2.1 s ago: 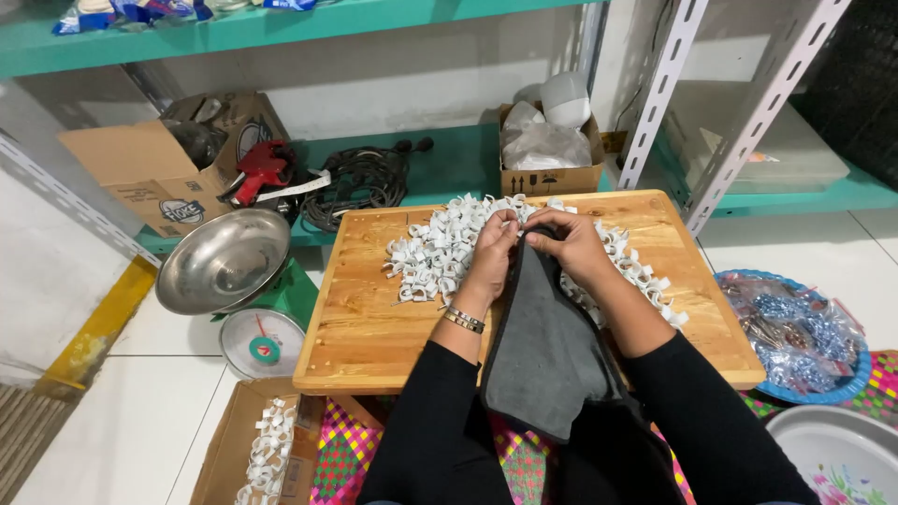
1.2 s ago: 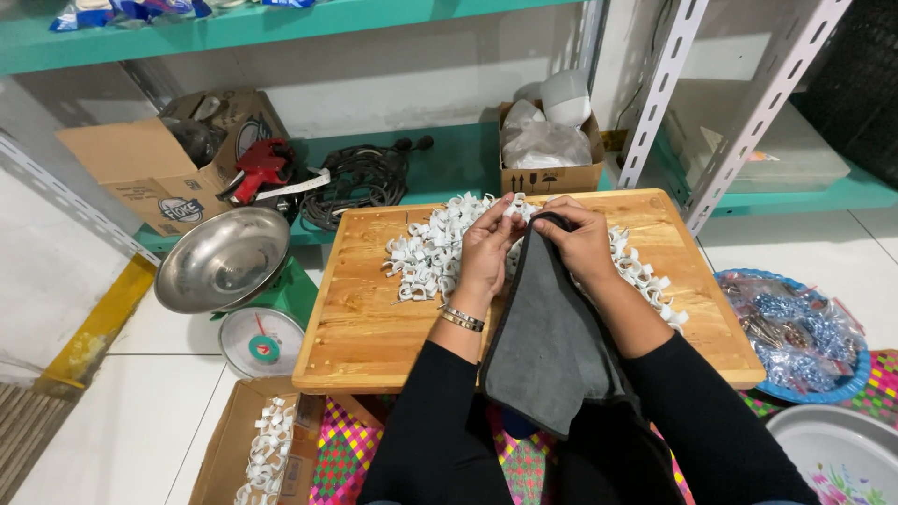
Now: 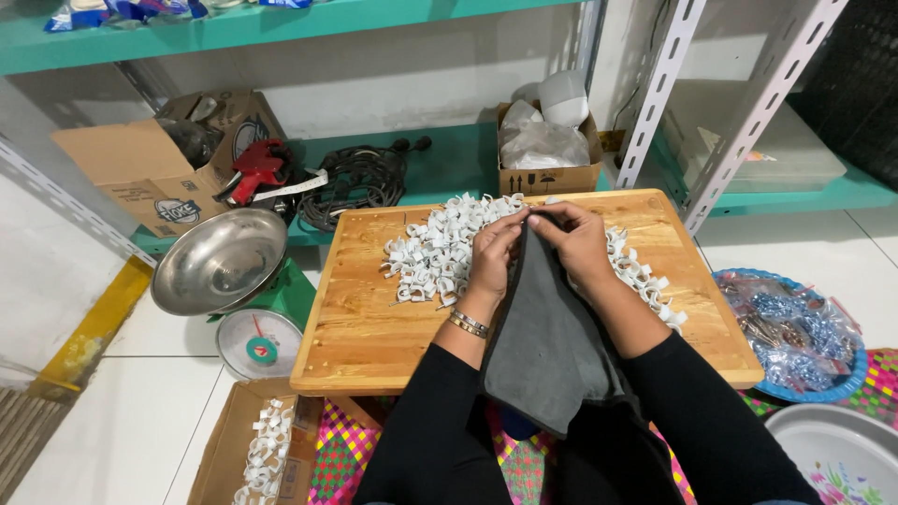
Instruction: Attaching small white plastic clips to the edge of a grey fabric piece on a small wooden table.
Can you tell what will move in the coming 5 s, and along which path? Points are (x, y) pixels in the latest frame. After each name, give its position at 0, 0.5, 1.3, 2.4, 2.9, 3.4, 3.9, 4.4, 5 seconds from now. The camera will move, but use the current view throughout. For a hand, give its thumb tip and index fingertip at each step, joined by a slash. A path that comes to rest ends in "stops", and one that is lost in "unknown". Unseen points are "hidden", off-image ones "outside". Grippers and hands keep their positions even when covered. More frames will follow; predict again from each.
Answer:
small white plastic clip: (526, 212) (526, 211) (530, 213) (530, 215) (532, 219) (530, 219) (516, 224) stops
left hand: (515, 233)/(522, 212) (516, 230)/(523, 211) (517, 231)/(526, 213) (520, 217)/(521, 209) (529, 223)/(530, 216) (533, 225)/(526, 215) (507, 213)/(506, 219) (516, 224)/(517, 227) (517, 222)/(518, 225)
right hand: (525, 219)/(533, 203) (529, 219)/(535, 204) (528, 222)/(538, 201) (531, 221)/(537, 210) (537, 215)/(542, 212) (534, 213)/(538, 210) (528, 229)/(534, 217) (526, 231)/(515, 221) (522, 229)/(518, 220)

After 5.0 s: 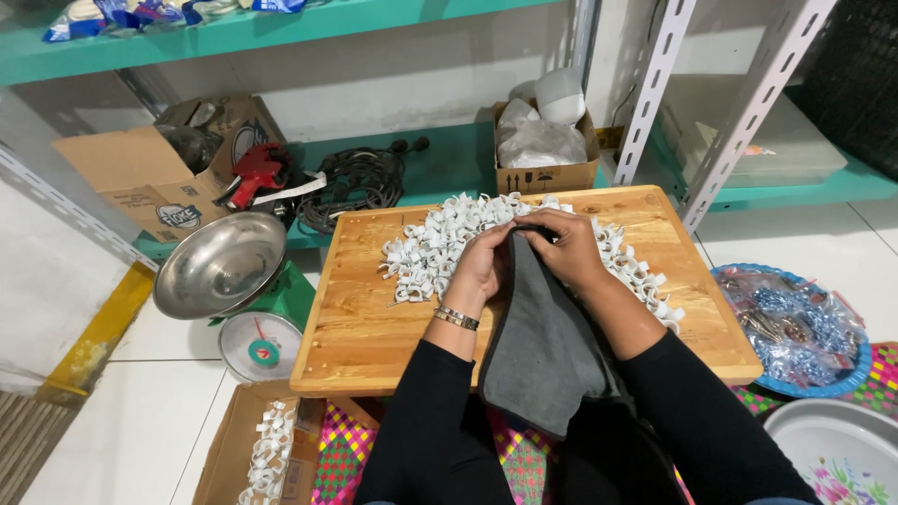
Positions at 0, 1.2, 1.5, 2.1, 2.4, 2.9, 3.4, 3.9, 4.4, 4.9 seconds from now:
grey and blue cloth: (542, 341) (545, 342) (543, 343) (544, 343) (543, 343) (545, 343) (546, 344) (545, 344) (547, 342) (515, 359)
small white plastic clip: (515, 224) (523, 228) (522, 228) (523, 228) (522, 227) (524, 228) (524, 229) (524, 228) (524, 229) (486, 258)
left hand: (514, 221)/(515, 225) (514, 220)/(514, 222) (511, 221)/(512, 224) (514, 220)/(515, 222) (512, 219)/(514, 222) (519, 217)/(518, 222) (517, 221)/(515, 225) (517, 219)/(516, 223) (518, 222)/(518, 223) (484, 250)/(485, 249)
right hand: (518, 229)/(513, 220) (525, 230)/(519, 226) (523, 231)/(518, 226) (527, 230)/(519, 225) (528, 229)/(518, 225) (529, 229)/(520, 224) (528, 231)/(523, 225) (529, 229)/(518, 225) (523, 231)/(520, 223) (493, 262)/(484, 252)

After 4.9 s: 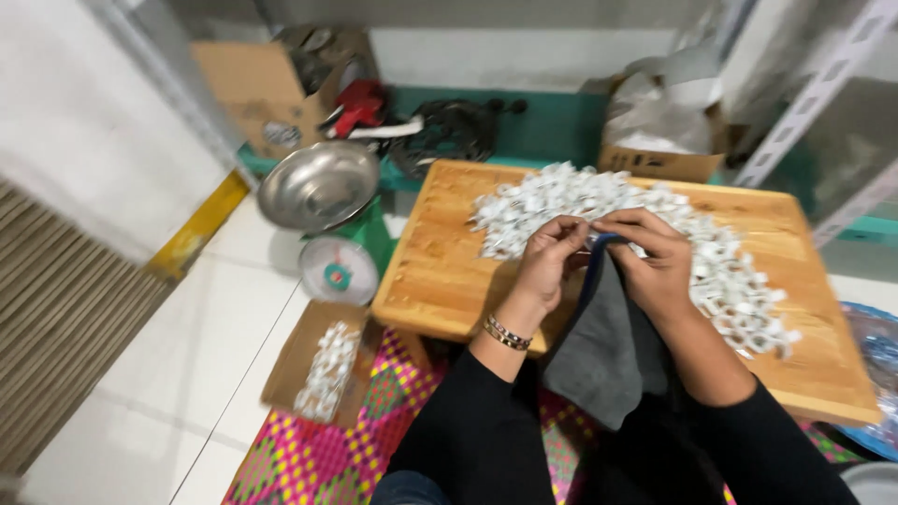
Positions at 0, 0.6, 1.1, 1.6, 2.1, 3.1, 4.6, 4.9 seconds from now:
grey and blue cloth: (603, 339) (409, 402) (415, 402) (455, 382) (612, 334) (625, 321) (631, 314) (625, 318)
small white plastic clip: (591, 233) (363, 337) hidden hidden hidden hidden hidden hidden
small white plastic clip: hidden hidden hidden hidden hidden (589, 217) (639, 183) (626, 180)
left hand: (587, 225)/(587, 224) (362, 332)/(364, 330) (330, 361)/(325, 356) (439, 311)/(444, 301) (579, 237)/(587, 232) (595, 219)/(586, 222) (646, 191)/(635, 180) (625, 187)/(620, 181)
right hand: (601, 238)/(596, 226) (372, 337)/(360, 336) (336, 350)/(327, 349) (438, 310)/(419, 308) (632, 217)/(619, 212) (643, 208)/(624, 201) (651, 185)/(651, 172) (633, 194)/(635, 180)

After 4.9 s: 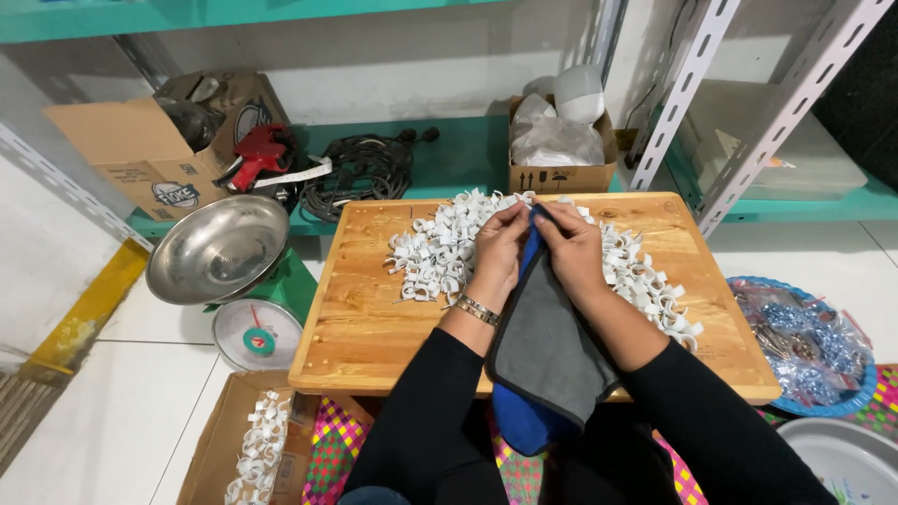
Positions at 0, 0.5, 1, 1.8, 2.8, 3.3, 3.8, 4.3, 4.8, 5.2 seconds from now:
small white plastic clip: (528, 201) (539, 210) (545, 218) (545, 215) (533, 217) (521, 209) (522, 210) (533, 218) (535, 207) (527, 211)
left hand: (527, 208)/(523, 202) (540, 211)/(534, 206) (547, 212)/(538, 206) (550, 214)/(542, 210) (531, 205)/(527, 204) (520, 204)/(519, 203) (524, 204)/(522, 204) (527, 207)/(521, 209) (531, 209)/(519, 186) (528, 210)/(523, 203)
right hand: (532, 216)/(531, 202) (547, 209)/(540, 200) (556, 206)/(549, 197) (554, 207)/(548, 196) (541, 215)/(540, 193) (527, 224)/(525, 203) (529, 219)/(526, 201) (546, 208)/(543, 200) (561, 203)/(559, 195) (548, 211)/(549, 200)

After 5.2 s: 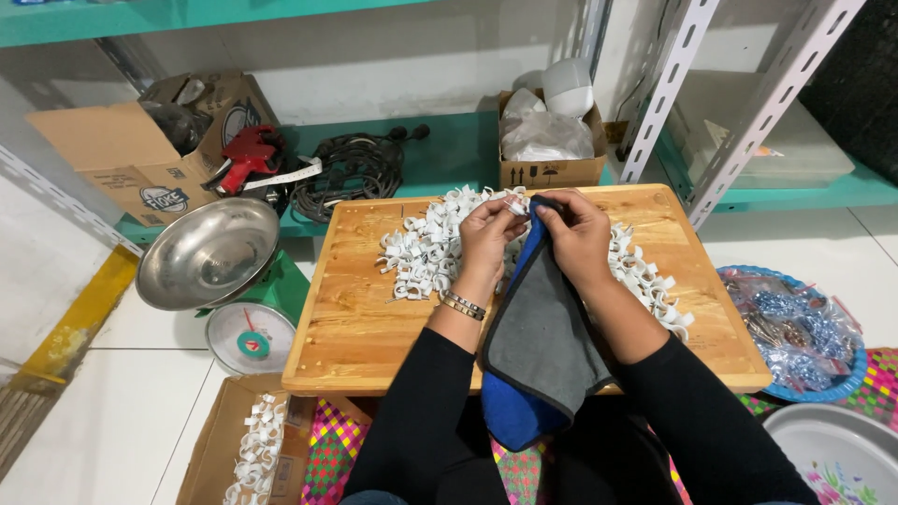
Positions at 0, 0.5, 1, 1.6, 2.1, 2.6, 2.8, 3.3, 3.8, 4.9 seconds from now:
small white plastic clip: (518, 206) (511, 211) (521, 214) (513, 211) (529, 222) (521, 218) (513, 218) (520, 215) (518, 215) (521, 207)
left hand: (518, 205)/(514, 199) (510, 215)/(509, 208) (526, 215)/(521, 212) (514, 214)/(514, 209) (530, 226)/(528, 219) (517, 223)/(518, 216) (511, 220)/(511, 215) (517, 224)/(516, 218) (514, 221)/(512, 215) (518, 211)/(523, 193)
right hand: (537, 205)/(539, 194) (520, 219)/(521, 208) (532, 211)/(533, 200) (527, 216)/(529, 205) (535, 210)/(535, 201) (528, 212)/(525, 207) (523, 220)/(520, 212) (529, 214)/(527, 206) (526, 215)/(525, 208) (530, 212)/(531, 203)

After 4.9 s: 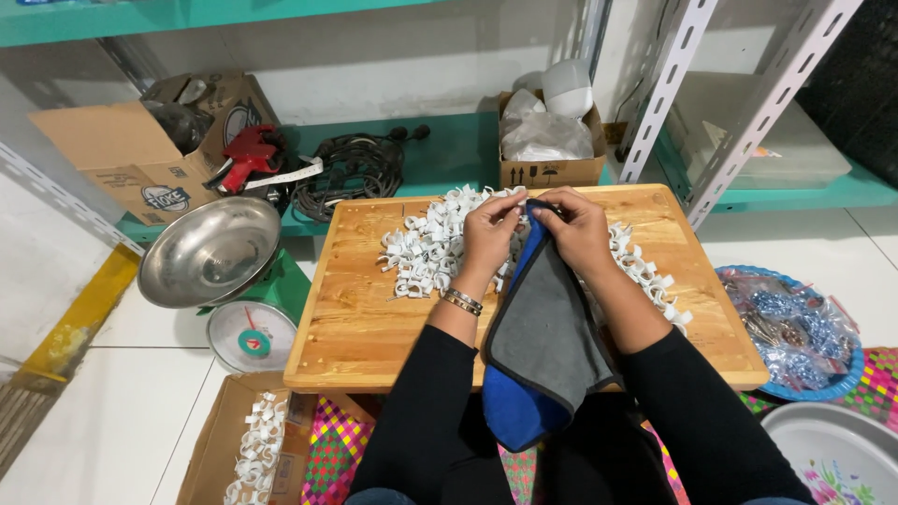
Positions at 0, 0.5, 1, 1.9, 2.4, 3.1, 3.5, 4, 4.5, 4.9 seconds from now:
left hand: (519, 209)/(524, 191) (531, 211)/(525, 188) (537, 220)/(527, 202) (528, 209)/(524, 200) (530, 213)/(526, 198) (518, 203)/(519, 188) (517, 203)/(524, 205) (510, 198)/(513, 202) (520, 200)/(521, 205) (518, 203)/(520, 207)

